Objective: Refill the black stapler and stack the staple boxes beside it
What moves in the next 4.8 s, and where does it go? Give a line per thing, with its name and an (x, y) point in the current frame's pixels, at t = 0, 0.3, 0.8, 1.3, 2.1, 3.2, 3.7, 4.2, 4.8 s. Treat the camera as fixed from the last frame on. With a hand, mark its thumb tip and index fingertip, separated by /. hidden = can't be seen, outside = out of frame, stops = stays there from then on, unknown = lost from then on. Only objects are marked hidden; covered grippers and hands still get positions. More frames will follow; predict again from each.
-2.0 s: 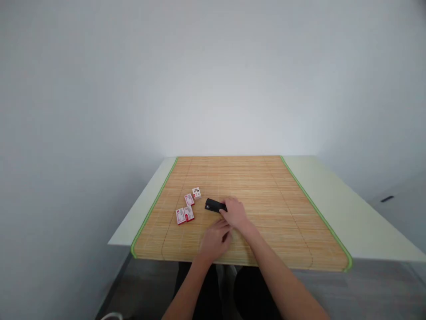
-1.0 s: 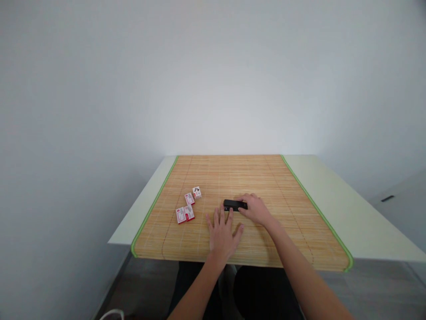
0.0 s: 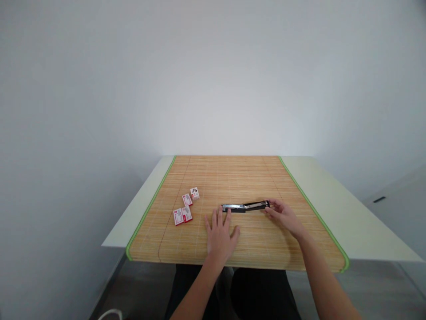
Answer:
red and white staple box: (186, 214) (186, 214) (187, 215) (207, 215) (239, 227) (240, 226) (239, 225) (227, 227) (236, 226)
left hand: (237, 228)/(232, 209) (237, 228)/(233, 210) (192, 216)/(187, 209) (212, 228)/(218, 224) (236, 234)/(234, 223) (226, 232)/(224, 222) (231, 235)/(228, 219) (226, 234)/(226, 224) (227, 234)/(226, 224)
right hand: (268, 209)/(265, 202) (268, 209)/(268, 199) (272, 209)/(275, 200) (273, 209)/(275, 200) (250, 233)/(248, 230) (253, 232)/(249, 223) (246, 222)/(243, 212) (230, 227)/(232, 227) (244, 223)/(245, 221)

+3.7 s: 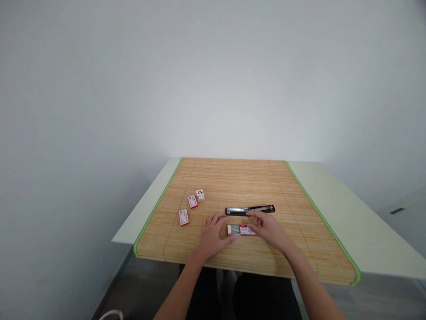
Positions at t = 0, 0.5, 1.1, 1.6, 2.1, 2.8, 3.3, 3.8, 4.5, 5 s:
black stapler: (249, 210) (249, 210) (249, 210) (249, 210) (249, 210) (249, 210) (249, 210) (246, 212) (242, 211) (238, 211)
red and white staple box: (244, 229) (232, 230) (240, 230) stops
strip of metal staples: hidden hidden (246, 223) (250, 223) (241, 212) (233, 211) (233, 211) hidden hidden hidden
right hand: (250, 226)/(248, 217) (234, 231)/(236, 231) (249, 228)/(249, 225) (254, 230)/(251, 226) (247, 217)/(245, 216) (238, 212)/(237, 212) (239, 215)/(240, 214) (254, 210)/(253, 202) (251, 209)/(249, 202) (243, 213)/(238, 204)

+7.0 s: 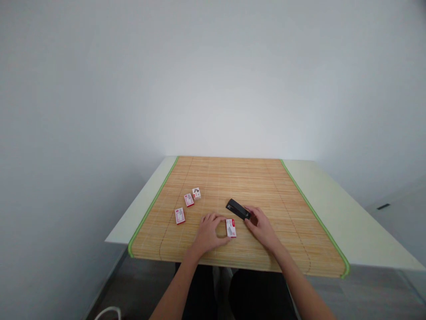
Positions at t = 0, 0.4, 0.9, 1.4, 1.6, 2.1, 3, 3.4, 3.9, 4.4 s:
black stapler: (238, 210) (245, 220) (245, 220) (244, 220) (245, 220) (243, 221) (244, 224) stops
red and white staple box: (180, 215) (180, 215) (180, 215) (180, 215) (180, 215) (180, 215) (180, 215) (180, 215) (180, 215) (190, 217)
left hand: (232, 239)/(229, 221) (233, 239)/(227, 220) (229, 235)/(225, 227) (223, 242)/(222, 234) (225, 239)/(226, 235) (233, 238)/(234, 219) (237, 242)/(237, 222) (237, 244)/(237, 223) (213, 229)/(209, 211) (192, 224)/(187, 212)
right hand: (248, 220)/(245, 208) (248, 235)/(250, 220) (248, 235)/(249, 221) (247, 236)/(249, 232) (247, 236)/(251, 238) (248, 238)/(246, 229) (246, 241)/(245, 230) (246, 243)/(245, 231) (249, 245)/(250, 225) (248, 246)/(248, 226)

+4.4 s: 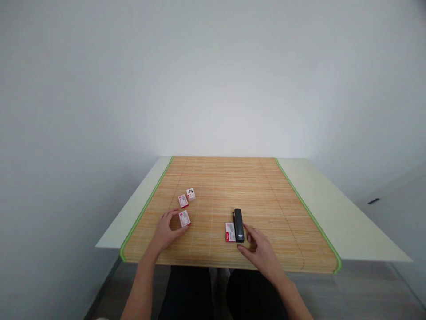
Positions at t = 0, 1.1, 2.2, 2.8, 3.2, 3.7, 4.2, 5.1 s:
red and white staple box: (184, 219) (231, 231) (230, 231) hidden hidden hidden hidden hidden
red and white staple box: (183, 201) (183, 201) (184, 202) (230, 230) stops
small white box with dark print: (190, 194) (190, 194) (190, 194) (190, 194) (190, 194) (190, 194) (190, 194) (227, 213)
left hand: (187, 225)/(182, 214) (233, 243)/(231, 223) (187, 209)/(181, 197) (234, 243)/(232, 221) (235, 243)/(234, 220) (233, 246)/(229, 218) (195, 203)/(189, 194) (227, 211)/(229, 206)

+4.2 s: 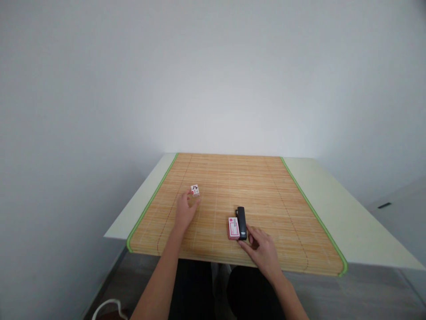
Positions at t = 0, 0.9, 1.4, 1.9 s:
small white box with dark print: (195, 190) (231, 211) stops
left hand: (199, 200)/(193, 190) (230, 208)/(232, 203) (232, 212)/(235, 207) (230, 218)/(230, 209)

